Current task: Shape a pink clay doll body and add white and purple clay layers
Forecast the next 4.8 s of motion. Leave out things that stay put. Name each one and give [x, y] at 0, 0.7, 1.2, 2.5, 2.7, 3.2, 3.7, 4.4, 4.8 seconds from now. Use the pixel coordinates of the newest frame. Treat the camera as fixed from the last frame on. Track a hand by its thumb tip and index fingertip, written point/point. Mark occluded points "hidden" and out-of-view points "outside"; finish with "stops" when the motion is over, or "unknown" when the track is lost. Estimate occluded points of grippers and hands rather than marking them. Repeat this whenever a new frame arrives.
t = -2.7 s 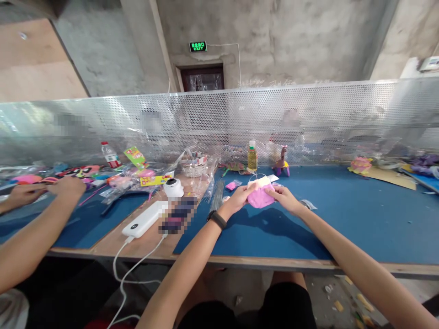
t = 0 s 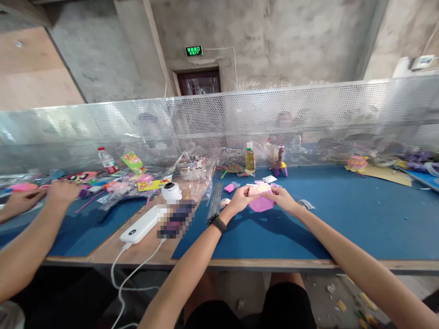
left hand: [261, 197]/[260, 189] [263, 204]/[260, 192] [265, 201]/[258, 207] [254, 187]/[252, 195] [255, 188]/[254, 193] [258, 191]/[255, 196] [258, 195]/[253, 198] [262, 195]/[260, 193] [258, 190]/[257, 193]
right hand: [262, 196]/[266, 197] [261, 197]/[267, 199] [261, 192]/[265, 194] [262, 191]/[265, 197] [262, 191]/[268, 199] [261, 191]/[269, 198] [260, 192]/[271, 200] [265, 185]/[264, 190] [265, 184]/[264, 189]

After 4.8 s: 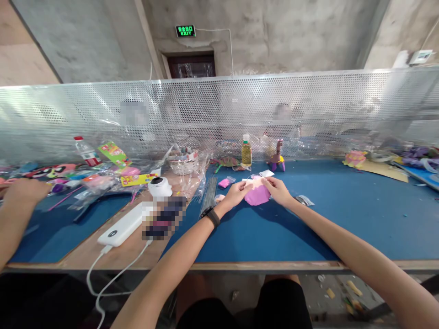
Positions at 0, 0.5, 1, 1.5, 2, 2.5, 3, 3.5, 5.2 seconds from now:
left hand: [254, 185]/[253, 188] [250, 183]/[254, 180] [251, 182]/[252, 187] [252, 183]/[249, 192] [252, 181]/[253, 184] [249, 179]/[251, 182] [252, 183]/[254, 186] [251, 181]/[253, 184] [258, 196]/[256, 192]
right hand: [263, 179]/[261, 184] [259, 186]/[261, 188] [258, 187]/[260, 191] [257, 188]/[260, 192] [256, 190]/[258, 191] [257, 188]/[258, 189] [257, 189]/[257, 190] [258, 186]/[258, 192] [258, 187]/[262, 193]

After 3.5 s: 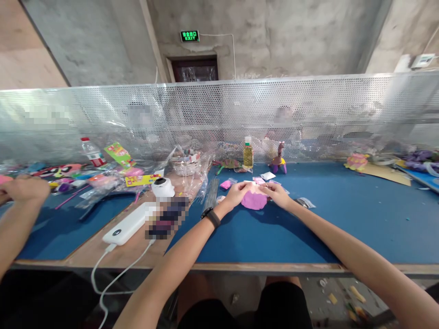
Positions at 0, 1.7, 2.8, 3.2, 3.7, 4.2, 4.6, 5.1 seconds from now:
pink clay slab with cream edge: [254, 197] [256, 197] [253, 186] [255, 183] [256, 184] [256, 185] [260, 185] [261, 187]
left hand: [253, 183]/[254, 186] [260, 198]/[257, 194] [256, 191]/[252, 188] [250, 180]/[254, 186] [252, 182]/[253, 188] [256, 186]/[255, 190] [257, 190]/[255, 191] [258, 192]/[256, 192]

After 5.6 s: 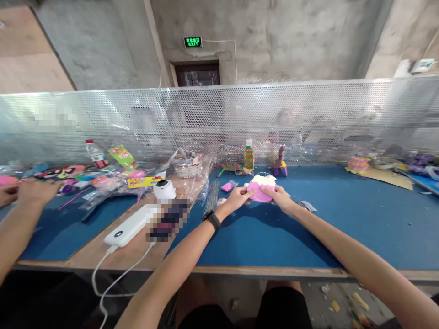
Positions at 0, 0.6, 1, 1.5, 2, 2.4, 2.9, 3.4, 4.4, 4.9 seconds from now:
pink clay slab with cream edge: [261, 190] [261, 192] [261, 193] [261, 194] [261, 195] [260, 198] [259, 199] stops

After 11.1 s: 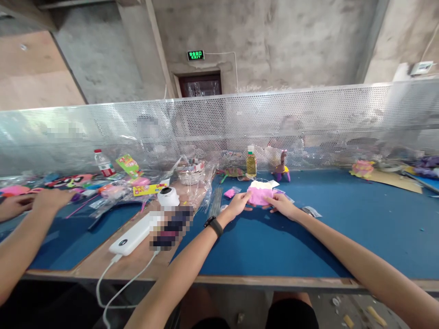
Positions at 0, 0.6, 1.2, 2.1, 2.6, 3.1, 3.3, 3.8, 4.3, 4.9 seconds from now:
pink clay slab with cream edge: [260, 195] [261, 199] [262, 202] [263, 206] [263, 212] [258, 217] stops
purple clay in clear packet: [281, 193] [281, 193] [281, 193] [281, 193] [281, 193] [281, 193] [281, 193] [284, 196] [277, 188] [265, 193]
left hand: [255, 191]/[255, 201] [261, 211]/[257, 208] [263, 213]/[258, 211] [259, 196]/[256, 203] [251, 190]/[252, 199] [231, 195]/[226, 200] [231, 195]/[228, 196] [240, 203]/[238, 196] [252, 193]/[253, 189] [252, 196]/[250, 192]

